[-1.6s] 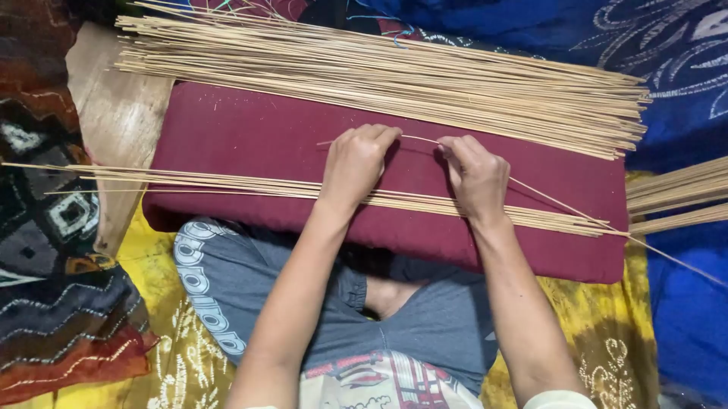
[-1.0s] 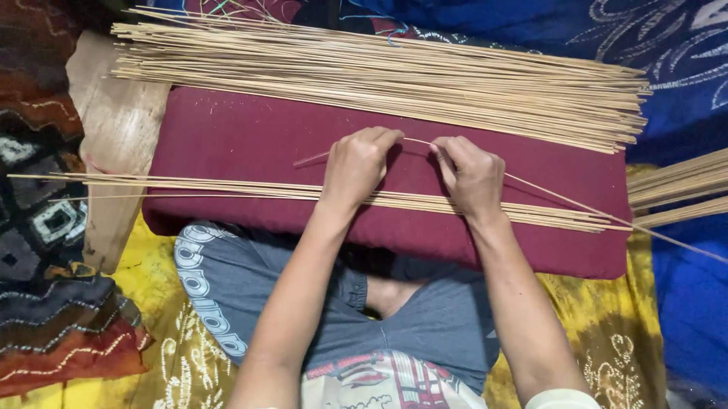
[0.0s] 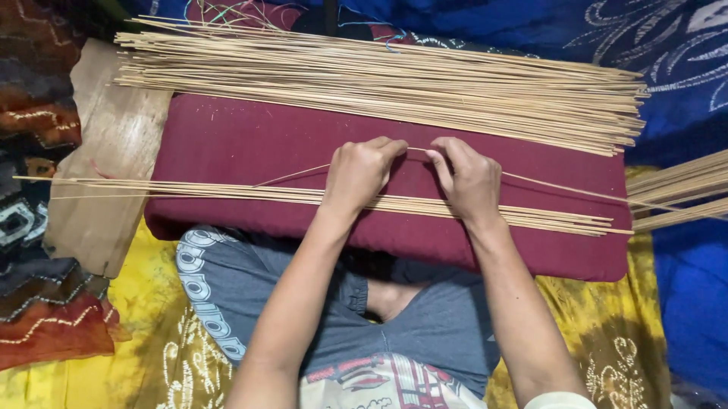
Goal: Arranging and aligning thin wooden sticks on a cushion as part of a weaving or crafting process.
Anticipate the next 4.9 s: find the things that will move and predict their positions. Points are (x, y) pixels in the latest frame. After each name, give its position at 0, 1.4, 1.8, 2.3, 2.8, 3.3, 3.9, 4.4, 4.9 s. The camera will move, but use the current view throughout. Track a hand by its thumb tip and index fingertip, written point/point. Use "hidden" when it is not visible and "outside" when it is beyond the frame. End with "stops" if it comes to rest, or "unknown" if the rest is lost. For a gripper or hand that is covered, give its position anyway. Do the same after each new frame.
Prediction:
thin wooden stick: (482, 166) (453, 158) (433, 157) (419, 160) (415, 164) (406, 159) (391, 158) (372, 155) (354, 161)
left hand: (394, 151)/(404, 153) (393, 150)/(400, 153) (398, 157)/(400, 162) (410, 161)/(409, 165) (413, 164)/(415, 165) (411, 161)/(407, 164) (411, 161)/(413, 161) (398, 156)/(402, 159) (397, 159)/(404, 162)
right hand: (430, 153)/(431, 149) (435, 156)/(442, 164) (434, 157)/(438, 155) (426, 162)/(429, 163) (424, 165)/(428, 167) (429, 165)/(432, 167) (427, 163)/(430, 163) (433, 161)/(437, 164) (436, 159)/(442, 162)

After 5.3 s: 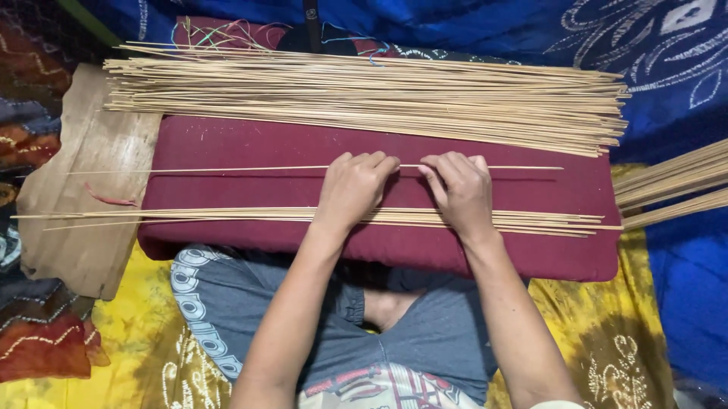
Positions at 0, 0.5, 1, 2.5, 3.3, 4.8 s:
thin wooden stick: (318, 167) (310, 165) (289, 147) (254, 156) (357, 163) hidden
small bundle of thin wooden sticks: (332, 215) (332, 215) (332, 215) (332, 215) (332, 215) (307, 114)
left hand: (388, 166)/(394, 170) (400, 169)/(403, 170) (390, 162)/(392, 164) (396, 163)/(395, 168) (415, 172)/(412, 171) (362, 189)/(359, 176)
right hand: (419, 168)/(420, 165) (414, 171)/(419, 170) (425, 167)/(430, 171) (423, 166)/(423, 166) (471, 176)/(463, 170) (484, 190)/(491, 191)

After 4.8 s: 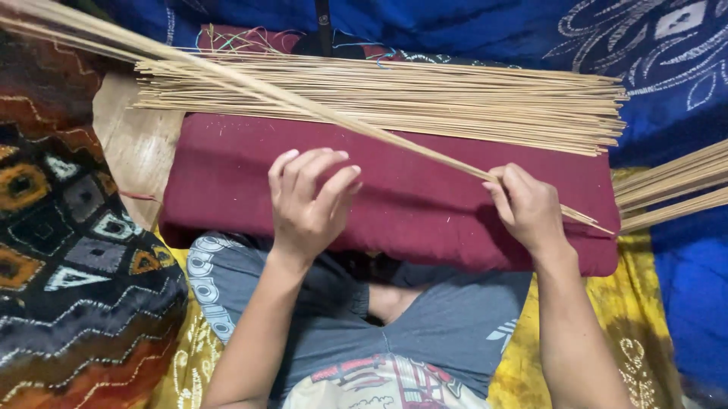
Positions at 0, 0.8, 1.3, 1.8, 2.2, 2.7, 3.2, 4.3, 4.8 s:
small bundle of thin wooden sticks: (313, 108) (574, 63) (336, 61) (354, 184) (351, 188) (347, 189) (348, 189) (337, 189) (337, 189)
thin wooden stick: hidden hidden hidden hidden hidden hidden hidden (247, 88) (237, 134)
left hand: (363, 178)/(361, 166) (453, 204)/(462, 206) (459, 271)/(470, 231) (350, 197)/(355, 178) (341, 193)/(345, 186) (336, 193)/(340, 187) (340, 192)/(342, 181) (356, 105)/(353, 100) (395, 142)/(390, 140)
right hand: (484, 184)/(491, 186) (473, 147)/(451, 145) (466, 189)/(463, 183) (497, 213)/(502, 188) (496, 208)/(494, 200) (504, 204)/(499, 204) (496, 206)/(497, 197) (473, 126)/(471, 126) (444, 143)/(440, 145)

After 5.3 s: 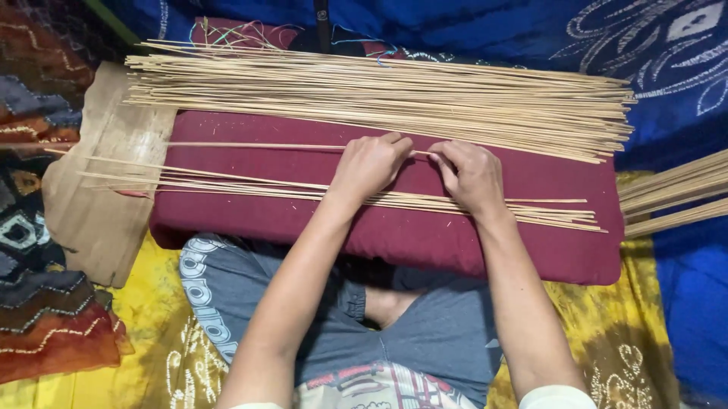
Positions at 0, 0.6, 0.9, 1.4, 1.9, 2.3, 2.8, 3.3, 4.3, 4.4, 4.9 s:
thin wooden stick: (233, 144) (238, 156) (264, 141) (277, 146) (299, 142) (309, 166) (328, 161) (363, 155) (401, 141) (411, 146) (428, 144)
left hand: (405, 150)/(404, 152) (396, 152)/(403, 153) (399, 148)/(403, 150) (392, 147)/(397, 150) (394, 148)/(395, 151) (389, 155)/(400, 156) (387, 154)/(398, 155) (386, 156)/(403, 156) (378, 142)/(394, 137) (383, 148)/(399, 144) (379, 146)/(394, 143)
right hand: (433, 158)/(431, 155) (430, 157)/(425, 153) (444, 153)/(441, 149) (449, 150)/(443, 149) (446, 153)/(442, 151) (430, 162)/(424, 158) (427, 162)/(423, 160) (426, 163)/(426, 159) (443, 153)/(439, 149) (427, 161)/(427, 150) (444, 151)/(439, 147)

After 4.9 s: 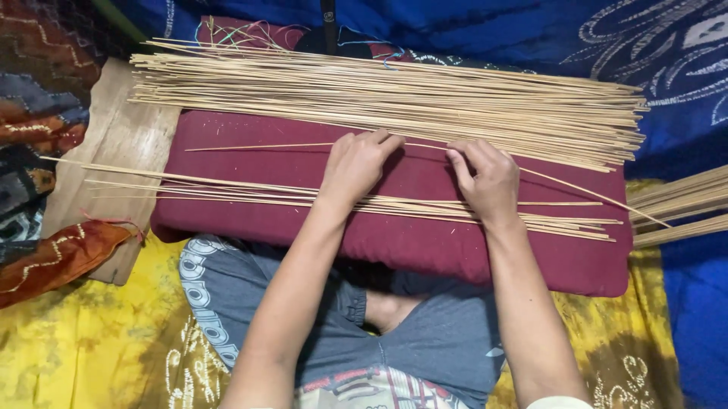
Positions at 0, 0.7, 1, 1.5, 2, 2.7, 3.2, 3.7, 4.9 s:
thin wooden stick: (435, 147) (462, 156) (477, 170) (507, 184) (530, 196) (554, 201) (575, 176) (567, 185) (562, 199)
left hand: (385, 147)/(401, 144) (388, 150)/(402, 150) (395, 151)/(408, 152) (395, 157)/(414, 156) (393, 157)/(410, 157) (400, 154)/(413, 155) (395, 153)/(411, 153) (373, 137)/(382, 137) (365, 138)/(384, 136)
right hand: (451, 153)/(446, 149) (440, 159)/(434, 152) (434, 162)/(429, 157) (435, 163)/(427, 162) (431, 167)/(426, 163) (429, 164)/(425, 161) (427, 160)/(425, 159) (437, 150)/(435, 150) (438, 139)/(436, 136)

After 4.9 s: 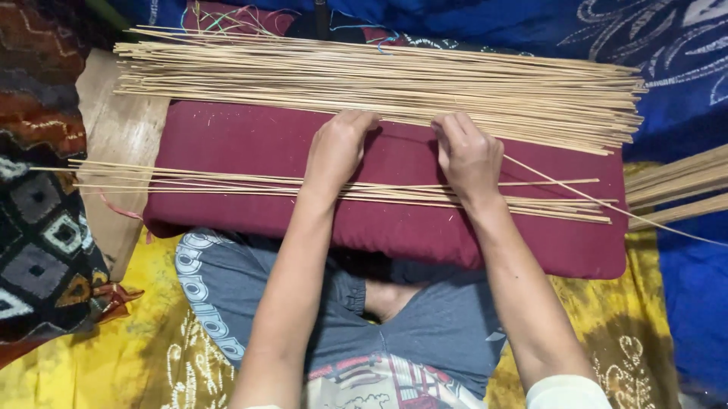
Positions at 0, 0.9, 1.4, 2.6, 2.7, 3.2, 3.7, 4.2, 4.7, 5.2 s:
thin wooden stick: (563, 185) (558, 186) (549, 178) (543, 174) (532, 170) (525, 173) (513, 170) (501, 162) (481, 155) (470, 160)
left hand: (361, 127)/(380, 125) (358, 140)/(378, 139) (351, 131)/(368, 126) (363, 133)/(367, 139) (371, 138)/(371, 145) (362, 138)/(369, 138) (363, 136)/(371, 137) (370, 138)/(373, 136) (353, 126)/(357, 126) (360, 132)/(363, 133)
right hand: (436, 127)/(434, 123) (389, 143)/(383, 138) (396, 136)/(393, 132) (390, 139)/(390, 139) (386, 140)/(386, 143) (386, 136)/(391, 140) (393, 138)/(394, 140) (392, 142)/(390, 142) (399, 134)/(401, 132) (392, 135)/(392, 135)

